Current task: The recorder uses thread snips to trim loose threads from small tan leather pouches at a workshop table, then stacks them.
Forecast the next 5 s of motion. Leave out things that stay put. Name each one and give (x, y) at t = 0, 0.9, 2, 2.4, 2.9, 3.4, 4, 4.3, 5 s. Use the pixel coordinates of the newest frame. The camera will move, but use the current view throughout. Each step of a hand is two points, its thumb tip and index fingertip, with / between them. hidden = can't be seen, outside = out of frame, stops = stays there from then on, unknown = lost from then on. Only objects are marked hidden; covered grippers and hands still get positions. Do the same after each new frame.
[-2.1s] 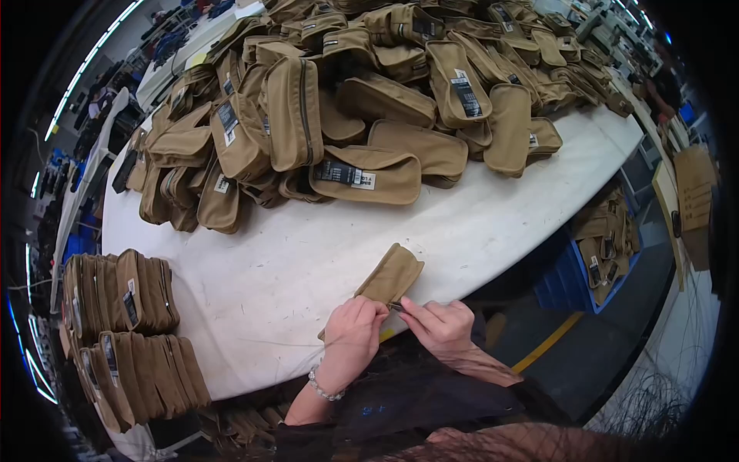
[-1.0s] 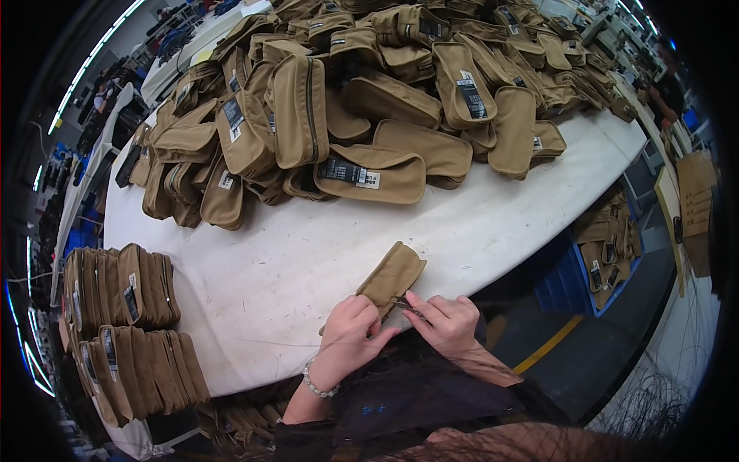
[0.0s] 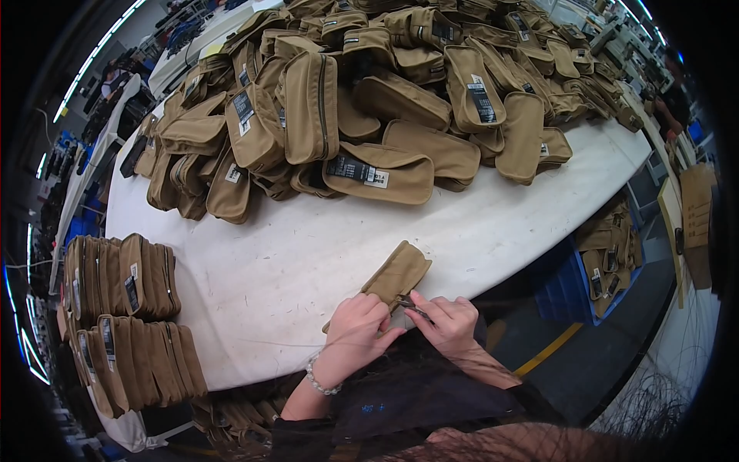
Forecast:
tan zippered pouch: (385, 285) (384, 286) (386, 287) (382, 288) (377, 279) (369, 272) (371, 284) (375, 281) (383, 286)
metal thread snips: (413, 307) (415, 307) (418, 302) (415, 304) (408, 306) (377, 289) (414, 286) (424, 301) (404, 319)
left hand: (402, 330)/(379, 329) (405, 335)/(381, 334) (388, 329)/(381, 318) (395, 313)/(388, 303) (367, 295)/(364, 295) (355, 278)/(350, 280) (369, 343)/(330, 332) (385, 318)/(366, 312) (373, 314)/(368, 312)
right hand: (410, 309)/(414, 292) (404, 307)/(412, 294) (409, 301)/(418, 291) (407, 304)/(415, 292) (402, 305)/(411, 291) (369, 294)/(379, 285) (400, 289)/(406, 275) (408, 303)/(417, 286) (400, 321)/(403, 304)

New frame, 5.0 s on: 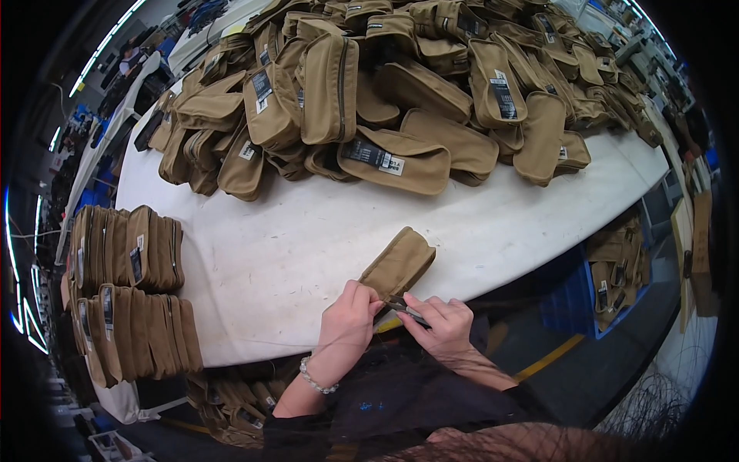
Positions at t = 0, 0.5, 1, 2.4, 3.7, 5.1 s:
left hand: (377, 303)/(371, 300) (376, 303)/(373, 302) (376, 302)/(370, 302) (377, 304)/(374, 301) (375, 295)/(373, 294) (391, 342)/(368, 336)

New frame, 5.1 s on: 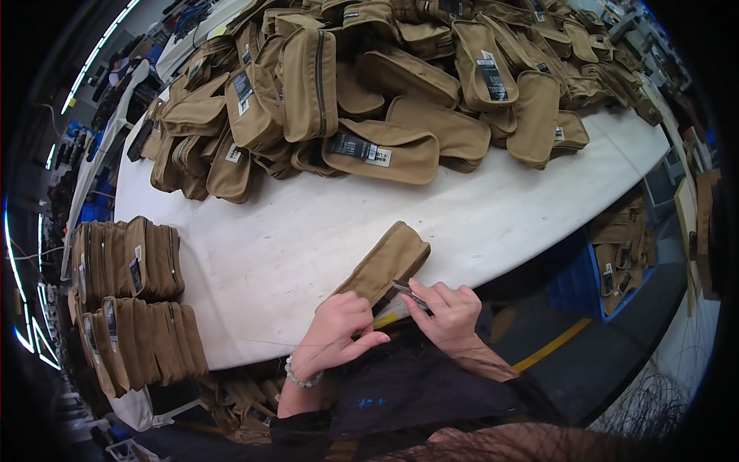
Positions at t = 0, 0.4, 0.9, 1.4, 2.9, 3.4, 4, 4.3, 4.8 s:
metal thread snips: (411, 296) (405, 288) (426, 292) (423, 298) (422, 303) (420, 300) (422, 294) (425, 282) (439, 279)
left hand: (387, 339)/(363, 333) (388, 343)/(358, 338) (381, 309)/(369, 301) (381, 307)/(372, 304) (389, 300)/(379, 289) (387, 300)/(377, 293) (383, 302)/(383, 286) (389, 304)/(387, 290) (389, 302)/(388, 280)
right hand: (408, 296)/(414, 282) (407, 294)/(412, 282) (416, 297)/(421, 285) (416, 295)/(422, 284) (413, 300)/(420, 283) (409, 299)/(417, 283) (407, 294)/(419, 280) (401, 277)/(426, 281) (407, 282)/(426, 277)

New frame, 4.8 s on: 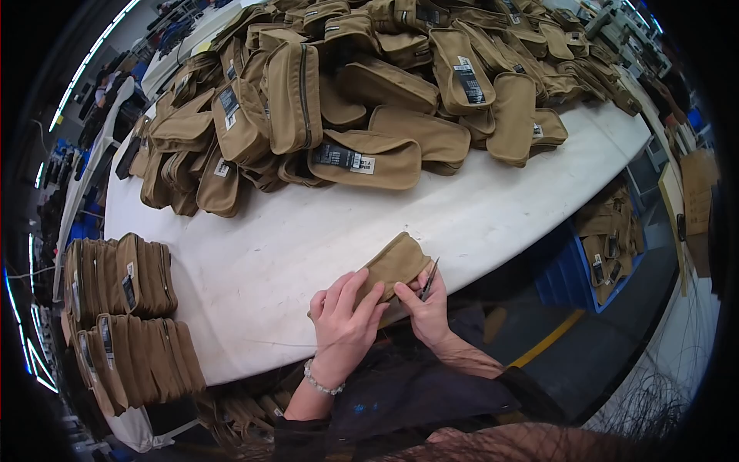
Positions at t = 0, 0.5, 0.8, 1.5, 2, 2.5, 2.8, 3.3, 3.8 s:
tan zippered pouch: (380, 276) (382, 278) (385, 277) (387, 275) (389, 275) (361, 272) (345, 262) (337, 260) (340, 252)
metal thread snips: (428, 281) (426, 290) (413, 305) (409, 303) (413, 305) (442, 279) (433, 263) (415, 237) (403, 291)
left hand: (381, 306)/(378, 284) (377, 299)/(379, 280) (377, 298)/(378, 280) (377, 298)/(377, 280) (379, 296)/(379, 279) (368, 297)/(367, 276) (386, 294)/(374, 273) (373, 277)/(372, 264) (361, 285)/(365, 278)
right hand: (397, 286)/(415, 279) (402, 298)/(424, 278) (405, 311)/(413, 290) (397, 306)/(411, 289) (402, 308)/(411, 296) (440, 287)/(439, 271) (411, 275)/(418, 247) (392, 254)/(396, 240) (390, 306)/(383, 279)

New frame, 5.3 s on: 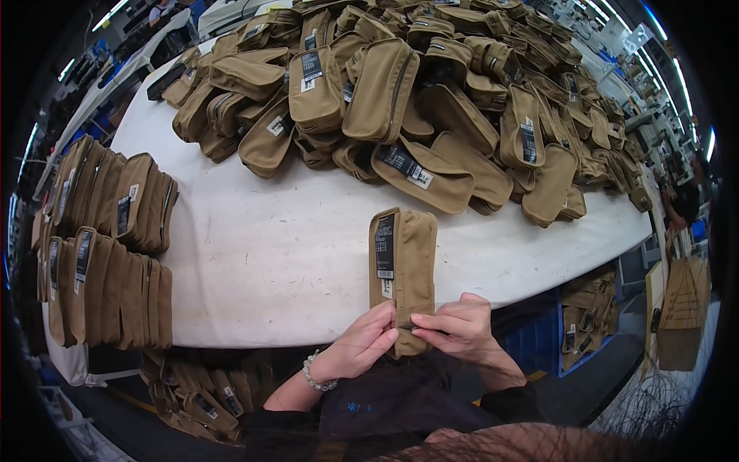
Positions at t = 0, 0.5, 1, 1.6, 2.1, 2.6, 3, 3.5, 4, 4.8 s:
tan zippered pouch: (403, 277) (399, 275) (396, 279) (399, 279) (398, 279) (397, 281) (396, 284) (387, 279) (345, 280) (348, 284)
metal thread snips: (412, 327) (416, 316) (420, 314) (413, 318) (405, 318) (453, 291) (440, 268) (431, 268) (365, 257) (353, 268)
left hand: (397, 331)/(395, 330) (385, 318)/(390, 316) (379, 317)/(388, 311) (385, 320)/(390, 316) (383, 320)/(393, 313) (379, 311)/(372, 309) (385, 285)/(403, 269) (377, 303)/(398, 294) (301, 290)/(309, 278) (326, 267)/(322, 265)
right hand: (416, 329)/(414, 318) (402, 317)/(407, 307) (409, 318)/(411, 301) (404, 322)/(406, 306) (402, 323)/(404, 313) (456, 289)/(435, 285) (415, 271)/(417, 265) (406, 268)/(409, 269) (351, 268)/(355, 250) (350, 276)/(352, 260)

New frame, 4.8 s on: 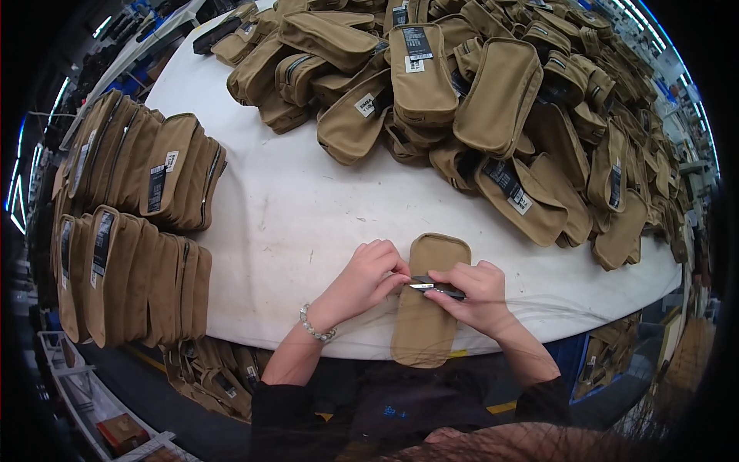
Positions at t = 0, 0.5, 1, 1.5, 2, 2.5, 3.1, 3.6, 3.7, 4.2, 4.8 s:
metal thread snips: (435, 286) (429, 290) (434, 294) (429, 309) (426, 308) (428, 302) (423, 307) (474, 309) (504, 290) (530, 276) (513, 287)
left hand: (404, 280)/(401, 277) (405, 285)/(399, 283) (378, 299)/(351, 292) (412, 327)/(395, 323) (411, 323)/(396, 323) (408, 321)/(398, 317) (408, 321)/(405, 311) (410, 319)/(403, 314) (409, 318)/(396, 315) (369, 292)/(365, 293) (423, 291)/(421, 283)
right hand: (430, 294)/(436, 278) (421, 295)/(428, 281) (428, 301)/(435, 289) (423, 314)/(428, 297) (420, 313)/(425, 296) (421, 308)/(426, 294) (417, 315)/(424, 299) (468, 320)/(461, 306) (509, 295)/(486, 283) (534, 277)/(523, 268) (511, 295)/(509, 288)

